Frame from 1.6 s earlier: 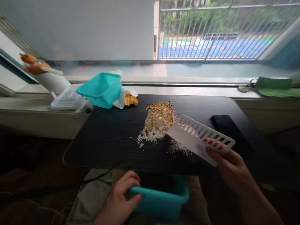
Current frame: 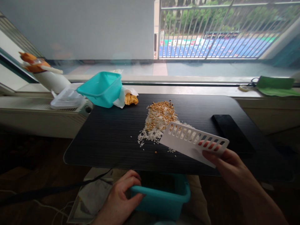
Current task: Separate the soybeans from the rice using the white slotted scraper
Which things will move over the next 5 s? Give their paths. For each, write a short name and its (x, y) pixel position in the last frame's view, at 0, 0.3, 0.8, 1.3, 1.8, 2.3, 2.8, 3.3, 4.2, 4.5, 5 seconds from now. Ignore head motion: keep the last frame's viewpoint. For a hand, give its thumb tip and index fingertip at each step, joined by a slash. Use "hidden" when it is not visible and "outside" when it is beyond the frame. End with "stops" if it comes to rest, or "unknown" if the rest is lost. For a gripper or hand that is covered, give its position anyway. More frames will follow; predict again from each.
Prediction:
white slotted scraper: (194, 144) (179, 155) (202, 135) (190, 136) (196, 144) (207, 156) (189, 162) (188, 157) (186, 169) (195, 145) (189, 148)
right hand: (204, 150)/(199, 144) (192, 161)/(184, 157) (209, 142)/(206, 136) (198, 142)/(194, 135) (205, 151)/(199, 144) (220, 163)/(212, 155) (205, 170)/(197, 164) (200, 162)/(193, 156) (199, 172)/(190, 168) (205, 153)/(199, 147) (204, 158)/(194, 150)

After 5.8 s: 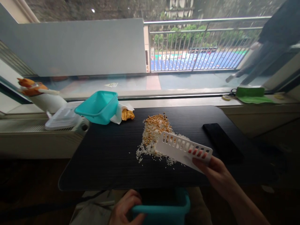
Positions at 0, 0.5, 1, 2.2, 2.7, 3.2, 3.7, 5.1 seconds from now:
white slotted scraper: (183, 151) (181, 154) (180, 156) (183, 146) (183, 149) (181, 154) (180, 157) (178, 141)
right hand: (192, 156)/(187, 151) (192, 161)/(186, 155) (191, 163)/(185, 157) (191, 150)/(187, 145) (192, 155)/(186, 149) (192, 159)/(186, 153) (191, 162)/(185, 157) (186, 147)/(182, 141)

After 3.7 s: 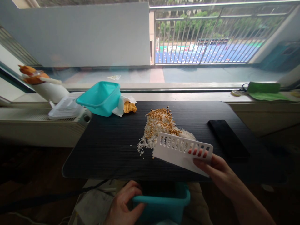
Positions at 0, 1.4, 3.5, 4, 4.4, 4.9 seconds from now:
white slotted scraper: (183, 153) (181, 136) (196, 138) (193, 147) (197, 149) (201, 147)
right hand: (195, 158)/(187, 153) (189, 143)/(186, 137) (203, 144)/(200, 138) (202, 154)/(195, 148) (207, 157)/(200, 151) (211, 153)/(205, 147)

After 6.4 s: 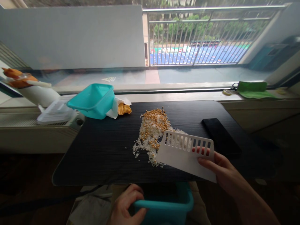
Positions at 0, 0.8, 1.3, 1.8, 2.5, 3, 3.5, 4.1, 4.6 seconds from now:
white slotted scraper: (187, 154) (184, 150) (176, 152) (176, 157) (173, 159) (189, 150) (186, 151) (181, 154) (177, 158)
teal plastic tub: (164, 203) (164, 203) (151, 202) (148, 201) (146, 205) (165, 204) stops
left hand: (140, 205)/(144, 209) (141, 205)/(144, 209) (130, 203)/(132, 206) (131, 200)/(130, 206) (125, 207)/(126, 211) (141, 207)/(145, 211) (140, 208)/(144, 211) stops
right hand: (198, 156)/(193, 150) (194, 153)/(189, 147) (188, 156)/(182, 150) (189, 161)/(182, 155) (185, 164)/(179, 158) (198, 154)/(195, 148) (197, 154)/(193, 148) (192, 157)/(187, 151) (190, 161)/(184, 155)

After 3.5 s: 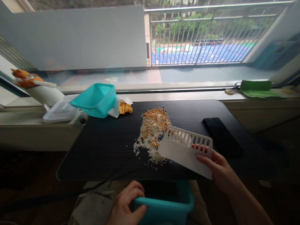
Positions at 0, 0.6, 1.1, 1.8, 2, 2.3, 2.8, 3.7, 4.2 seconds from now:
white slotted scraper: (186, 150) (180, 153) (177, 156) (171, 178) (170, 181) (192, 162) (190, 147) (198, 161) (196, 166)
teal plastic tub: (164, 202) (163, 202) (163, 202) (160, 203) (158, 203) (160, 202) stops
right hand: (197, 153)/(193, 147) (192, 156)/(187, 150) (189, 159)/(184, 153) (183, 190)/(172, 180) (181, 195)/(171, 182) (200, 175)/(193, 165) (197, 157)/(192, 150) (209, 169)/(203, 161) (209, 171)/(203, 165)

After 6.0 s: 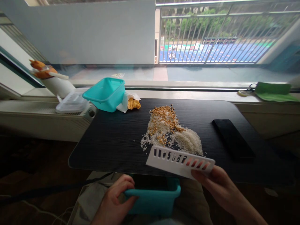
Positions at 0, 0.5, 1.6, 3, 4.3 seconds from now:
white slotted scraper: (180, 162) (197, 149) (176, 162) (199, 147) (188, 161)
teal plastic tub: (152, 194) (163, 197) (159, 195) (167, 199) (169, 200)
left hand: (135, 192)/(135, 198) (142, 195)/(144, 200) (139, 194)/(141, 198) (145, 196)/(148, 201) (146, 198)/(151, 201)
right hand: (192, 168)/(185, 163) (207, 155)/(202, 149) (190, 171)/(181, 165) (207, 153)/(202, 148) (198, 168)/(193, 162)

